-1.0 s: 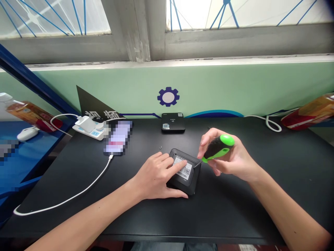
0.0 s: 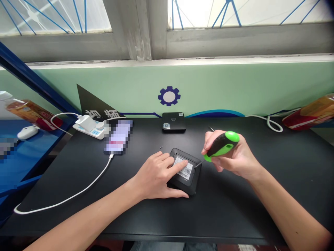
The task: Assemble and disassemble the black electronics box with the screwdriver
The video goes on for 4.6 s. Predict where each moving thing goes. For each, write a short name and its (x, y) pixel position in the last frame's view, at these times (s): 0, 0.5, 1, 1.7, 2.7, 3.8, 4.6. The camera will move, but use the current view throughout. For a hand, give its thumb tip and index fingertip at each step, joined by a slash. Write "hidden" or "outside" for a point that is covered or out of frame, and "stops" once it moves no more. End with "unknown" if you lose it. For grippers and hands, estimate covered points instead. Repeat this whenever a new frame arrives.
right hand: (207, 159)/(207, 152) (204, 166)/(214, 149) (204, 158)/(202, 147) (203, 160)/(205, 153) (205, 160)/(203, 152) (213, 159)/(205, 150) (207, 157)/(203, 147)

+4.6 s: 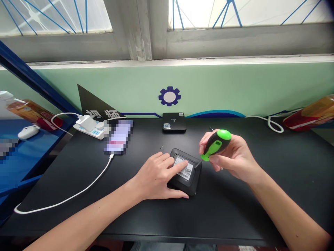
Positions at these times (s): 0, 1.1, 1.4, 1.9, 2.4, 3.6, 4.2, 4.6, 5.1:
lime green and black screwdriver: (214, 146) (219, 144) (222, 148) (218, 146) (219, 147) (216, 148) (220, 150) (220, 145) (226, 139)
right hand: (207, 158)/(203, 147) (212, 155)/(206, 144) (206, 161)/(210, 151) (210, 156)/(207, 148) (204, 161)/(206, 152) (206, 162)/(202, 154) (205, 164)/(208, 154) (217, 155)/(203, 150) (223, 147)/(210, 144)

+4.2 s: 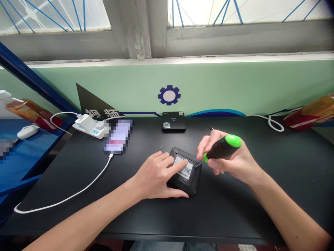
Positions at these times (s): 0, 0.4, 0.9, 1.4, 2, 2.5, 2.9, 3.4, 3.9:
lime green and black screwdriver: (220, 149) (220, 143) (225, 137) (222, 138) (224, 135) stops
small screw: hidden hidden (192, 165) (181, 166) (161, 139) (161, 143) hidden hidden hidden
left hand: (191, 198)/(186, 162) (191, 197)/(185, 162) (191, 194)/(185, 161) (179, 165)/(177, 168) (159, 141)/(162, 141) (158, 144)/(161, 144) stops
right hand: (205, 163)/(208, 153) (217, 154)/(203, 149) (222, 146)/(210, 142) (221, 144)/(209, 140) (222, 142)/(211, 138) (222, 143)/(211, 139) (221, 143)/(210, 139) (221, 144)/(210, 139) (223, 142)/(212, 139)

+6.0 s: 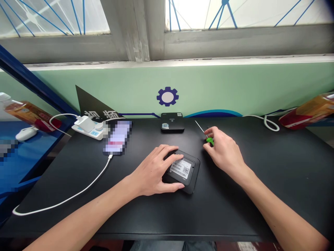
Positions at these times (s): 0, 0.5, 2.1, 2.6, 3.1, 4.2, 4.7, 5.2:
lime green and black screwdriver: (210, 141) (209, 140) (214, 147) stops
dark green and black screwdriver: hidden hidden (237, 208) (235, 203) (230, 201) (231, 218) (231, 218) (227, 218)
black box cover with white label: (181, 170) (179, 171) (178, 182) (177, 183) (177, 181) stops
black box shell with green circuit board: (181, 174) (180, 175) (179, 188) (177, 188) stops
left hand: (182, 186)/(184, 158) (180, 180)/(180, 151) (189, 205)/(198, 179) (190, 204)/(198, 179) (189, 205)/(197, 179) (186, 203)/(194, 181) stops
right hand: (209, 143)/(206, 137) (209, 142)/(204, 136) (229, 214)/(229, 200) (224, 204)/(214, 198) (220, 202)/(215, 203) (220, 218)/(217, 213) (223, 219)/(215, 216) unknown

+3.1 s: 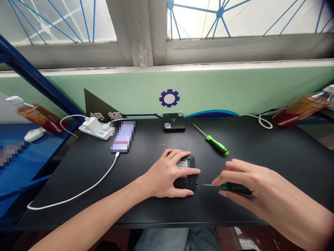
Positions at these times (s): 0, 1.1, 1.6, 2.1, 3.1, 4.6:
dark green and black screwdriver: (230, 187) (231, 203) (230, 201) (227, 202) (222, 204) (220, 131)
black box cover with white label: (183, 171) (181, 171) (180, 172) (181, 171) (187, 177) (188, 177)
black box shell with green circuit board: (183, 175) (182, 175) (181, 176) (181, 176) (188, 181) (190, 181)
left hand: (193, 193)/(199, 171) (191, 192)/(197, 172) (191, 193)/(196, 174) (191, 194)/(196, 174) (201, 203)/(203, 178) (205, 204)/(201, 165)
right hand: (221, 188)/(216, 189) (221, 203)/(218, 199) (224, 201)/(217, 200) unknown

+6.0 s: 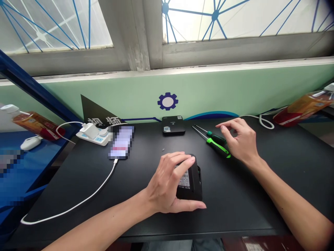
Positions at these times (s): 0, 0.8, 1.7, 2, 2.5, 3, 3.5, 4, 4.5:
black box cover with white label: (186, 178) (170, 163) (167, 148) (167, 151) stops
black box shell with green circuit board: (192, 185) (189, 165) (189, 159) (188, 160) (188, 161) stops
left hand: (209, 212)/(196, 160) (184, 174)/(176, 143) (180, 155)/(176, 139) (179, 157)/(167, 133) (181, 159)/(166, 134) (180, 157)/(166, 134) stops
right hand: (223, 126)/(217, 128) (197, 183)/(181, 149) (199, 175)/(189, 142) (200, 175)/(189, 140) (200, 177)/(189, 140) (197, 178)/(192, 136) (196, 178)/(188, 138) (195, 180)/(187, 144) (193, 176)/(190, 178)

